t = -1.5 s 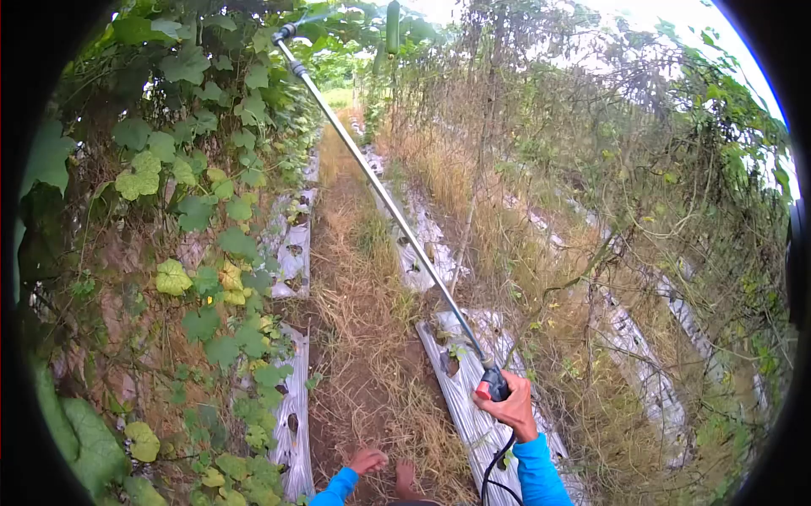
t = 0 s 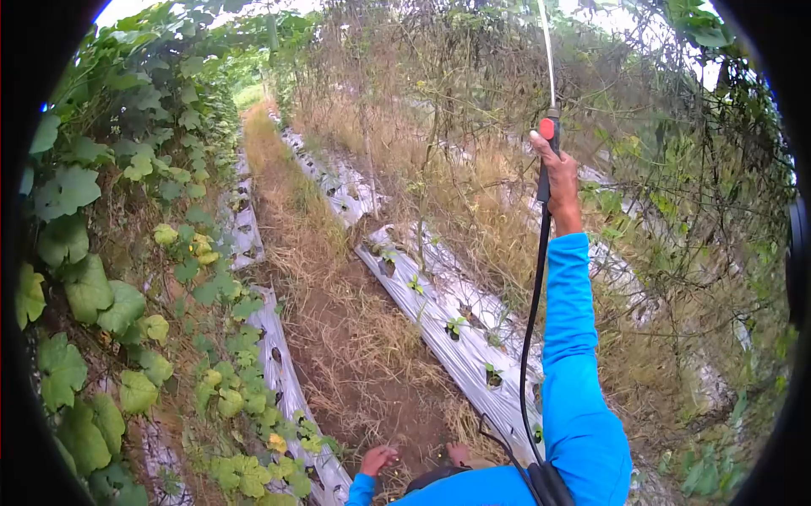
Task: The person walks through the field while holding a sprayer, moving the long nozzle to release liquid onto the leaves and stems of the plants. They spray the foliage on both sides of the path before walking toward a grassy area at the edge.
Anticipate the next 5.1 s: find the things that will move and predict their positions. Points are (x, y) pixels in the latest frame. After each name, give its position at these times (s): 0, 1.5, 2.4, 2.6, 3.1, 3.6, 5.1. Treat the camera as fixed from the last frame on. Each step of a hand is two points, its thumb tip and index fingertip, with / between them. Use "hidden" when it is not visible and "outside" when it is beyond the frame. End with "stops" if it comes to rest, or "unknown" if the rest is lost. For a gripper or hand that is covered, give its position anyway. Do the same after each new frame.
metal sprayer wand with black and red handle: (553, 101) outside (547, 73) (573, 93) (626, 339) (620, 500) hidden
left hand: (390, 451)/(396, 451) (410, 475)/(415, 474) (424, 496)/(429, 494) (432, 501)/(438, 498) outside outside unknown
right hand: (535, 137)/(540, 161) (574, 55)/(544, 99) (595, 119)/(571, 160) (612, 141)/(590, 181) (619, 392)/(585, 406) outside unknown

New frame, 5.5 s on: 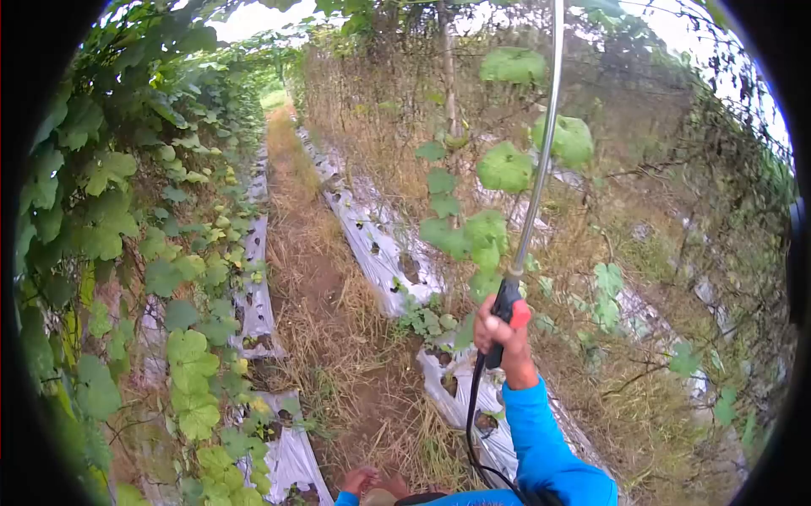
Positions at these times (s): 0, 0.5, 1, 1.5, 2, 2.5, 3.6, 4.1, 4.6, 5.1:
metal sprayer wand with black and red handle: (521, 253) (698, 262) (764, 394) hidden hidden hidden hidden hidden hidden hidden
left hand: (369, 471)/(375, 472) (380, 497)/(386, 497) outside outside outside outside unknown
right hand: (486, 322)/(489, 321) (660, 317)/(647, 337) (728, 449)/(682, 469) unknown

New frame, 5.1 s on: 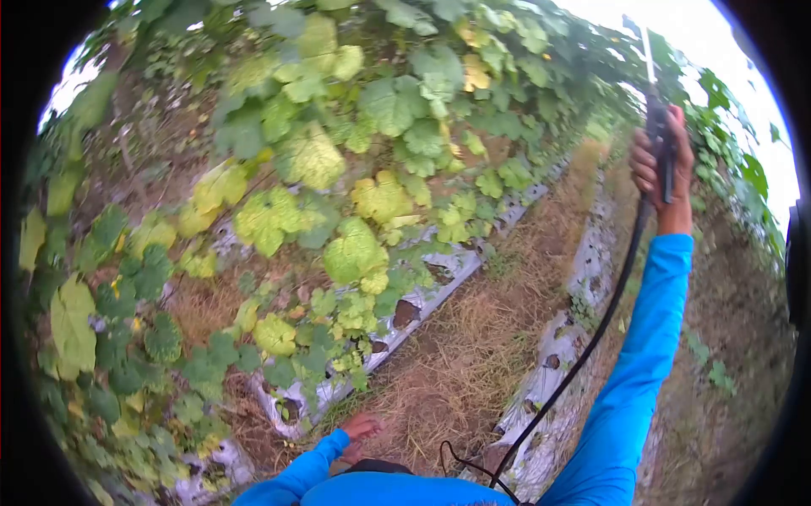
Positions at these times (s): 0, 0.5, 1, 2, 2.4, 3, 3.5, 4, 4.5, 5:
metal sprayer wand with black and red handle: (651, 81) (641, 250) (705, 264) outside hidden hidden hidden hidden hidden hidden
left hand: (376, 425)/(380, 428) (385, 441)/(387, 445) (348, 469)/(350, 473) outside outside outside unknown
right hand: (672, 114)/(651, 145) (603, 301)/(606, 314) (645, 330)/(642, 363) outside unknown

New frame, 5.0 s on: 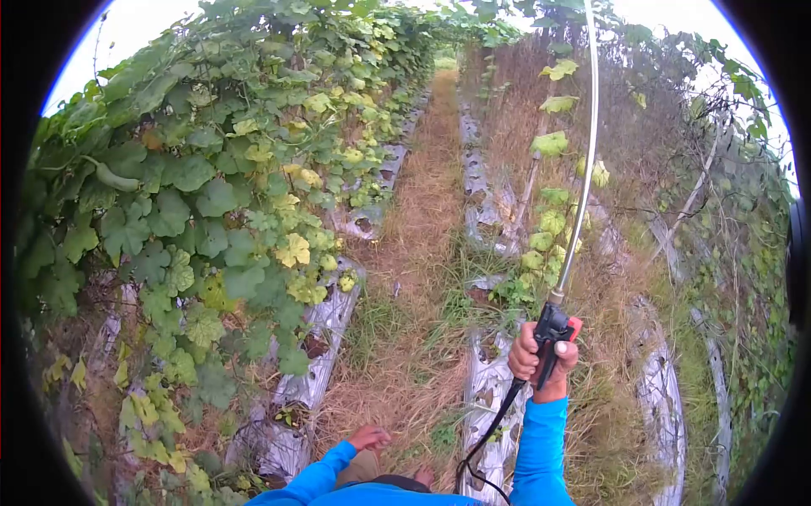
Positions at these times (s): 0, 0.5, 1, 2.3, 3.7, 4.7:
metal sprayer wand with black and red handle: (563, 276) (338, 379) outside hidden hidden hidden
left hand: (382, 435)/(388, 438) (325, 473)/(332, 474) outside outside unknown
right hand: (564, 348)/(538, 349) (325, 455)/(326, 431) outside unknown

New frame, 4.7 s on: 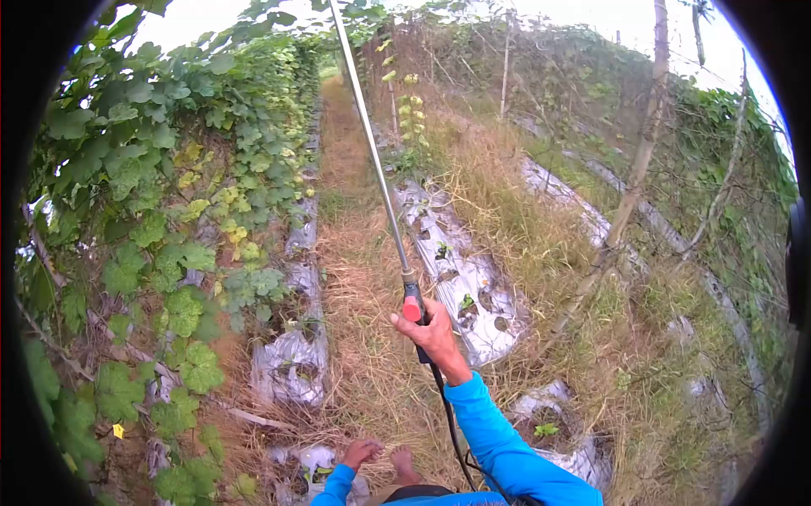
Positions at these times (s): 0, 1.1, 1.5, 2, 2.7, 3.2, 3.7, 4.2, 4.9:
metal sprayer wand with black and red handle: (403, 258) (619, 467) outside hidden hidden hidden hidden hidden hidden
left hand: (373, 446)/(380, 447) outside outside outside unknown
right hand: (390, 318)/(406, 321) outside outside unknown

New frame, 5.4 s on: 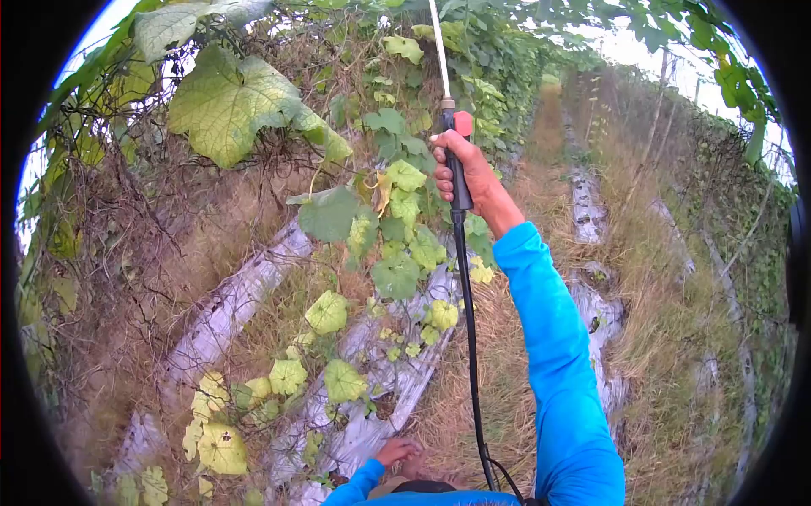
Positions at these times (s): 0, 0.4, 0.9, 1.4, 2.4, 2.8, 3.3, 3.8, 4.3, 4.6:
metal sprayer wand with black and red handle: (446, 91) (384, 86) (153, 115) (126, 161) (473, 429) outside outside hidden hidden hidden
left hand: (413, 448)/(419, 450) (404, 463)/(412, 464) (357, 475)/(364, 476) (354, 493)/(363, 493) outside outside outside outside outside unknown
right hand: (438, 139)/(446, 159) (410, 135)/(403, 168) (182, 127)/(188, 168) (134, 169)/(153, 199) (458, 490)/(479, 476) outside outside unknown

